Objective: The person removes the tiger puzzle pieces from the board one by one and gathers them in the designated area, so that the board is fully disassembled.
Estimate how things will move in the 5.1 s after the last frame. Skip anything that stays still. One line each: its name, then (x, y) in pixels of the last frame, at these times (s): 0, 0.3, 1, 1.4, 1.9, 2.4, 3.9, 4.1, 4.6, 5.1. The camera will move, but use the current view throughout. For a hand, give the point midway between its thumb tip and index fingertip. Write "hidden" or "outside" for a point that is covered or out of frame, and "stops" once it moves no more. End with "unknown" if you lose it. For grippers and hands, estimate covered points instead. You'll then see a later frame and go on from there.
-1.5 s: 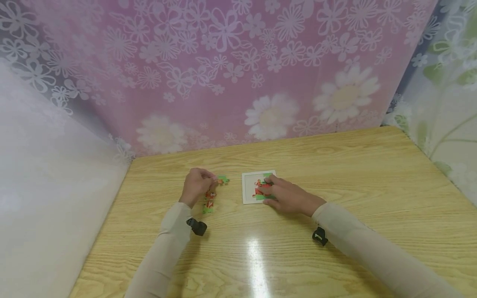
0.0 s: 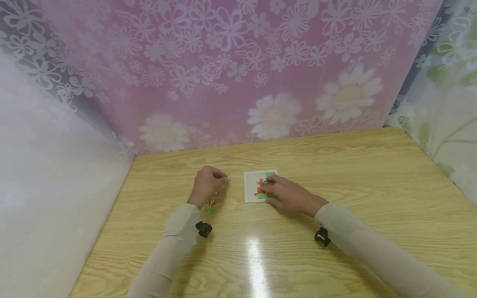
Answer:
orange center puzzle piece: (262, 185) (262, 185) (262, 185) (262, 185) (261, 185) (260, 183) (251, 185) (244, 185) (230, 184) (223, 189)
left hand: (233, 179) (244, 180) (261, 181) (263, 182) (263, 182) (264, 182) (253, 180) (246, 180) (232, 180) (225, 184)

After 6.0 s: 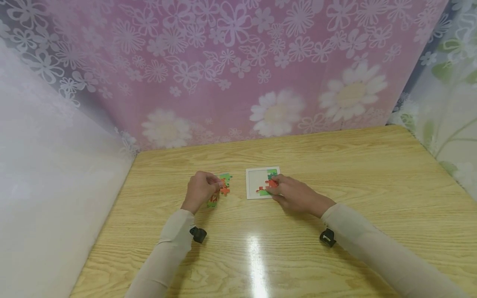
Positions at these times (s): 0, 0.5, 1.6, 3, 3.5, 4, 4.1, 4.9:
green and red edge puzzle piece: (263, 191) (263, 191) (263, 191) (263, 191) (257, 190) (237, 194) (234, 195) (225, 201)
left hand: (228, 184) (226, 183) (262, 188) (265, 188) (258, 186) (238, 191) (234, 191) (225, 197)

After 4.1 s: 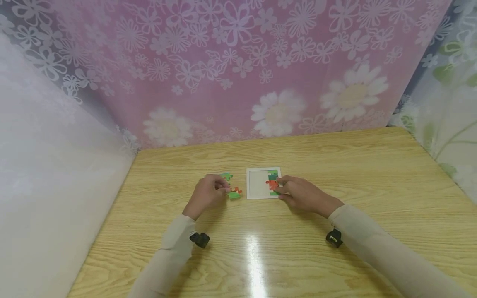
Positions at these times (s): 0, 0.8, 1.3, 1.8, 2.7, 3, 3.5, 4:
green and red edge puzzle piece: (235, 194) (226, 200) stops
left hand: (235, 190) (226, 196) (227, 197) (228, 195) (267, 178) (275, 177) stops

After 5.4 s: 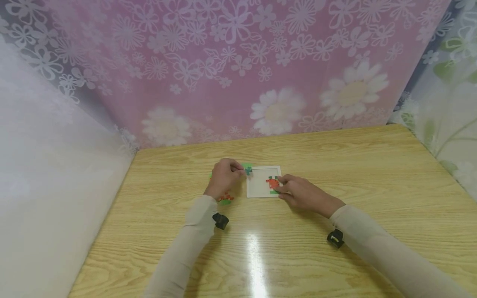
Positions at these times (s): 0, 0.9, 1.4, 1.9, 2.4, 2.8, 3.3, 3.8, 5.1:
green and teal corner puzzle piece: (247, 168) (236, 174) stops
orange and dark green puzzle piece: (273, 182) (273, 182) (273, 182) (273, 182) (273, 182) (273, 182) (273, 182) (273, 180) (250, 178)
left hand: (249, 172) (240, 176) (240, 175) (251, 173) (269, 178) (273, 181) (273, 181) (273, 180) (251, 178)

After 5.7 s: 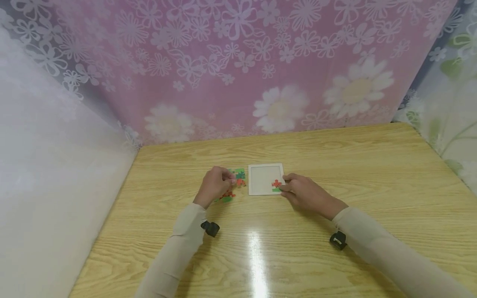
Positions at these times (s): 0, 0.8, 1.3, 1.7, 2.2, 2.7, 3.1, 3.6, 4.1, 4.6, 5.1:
red and green corner puzzle piece: (277, 186) (277, 186) (277, 186) (277, 186) (277, 186) (277, 185) (277, 186) (277, 185) (270, 185) (246, 190) (242, 194)
left hand: (241, 182) (241, 181) (262, 181) (277, 184) (279, 185) (280, 186) (279, 185) (281, 183) (272, 181) (248, 186) (244, 192)

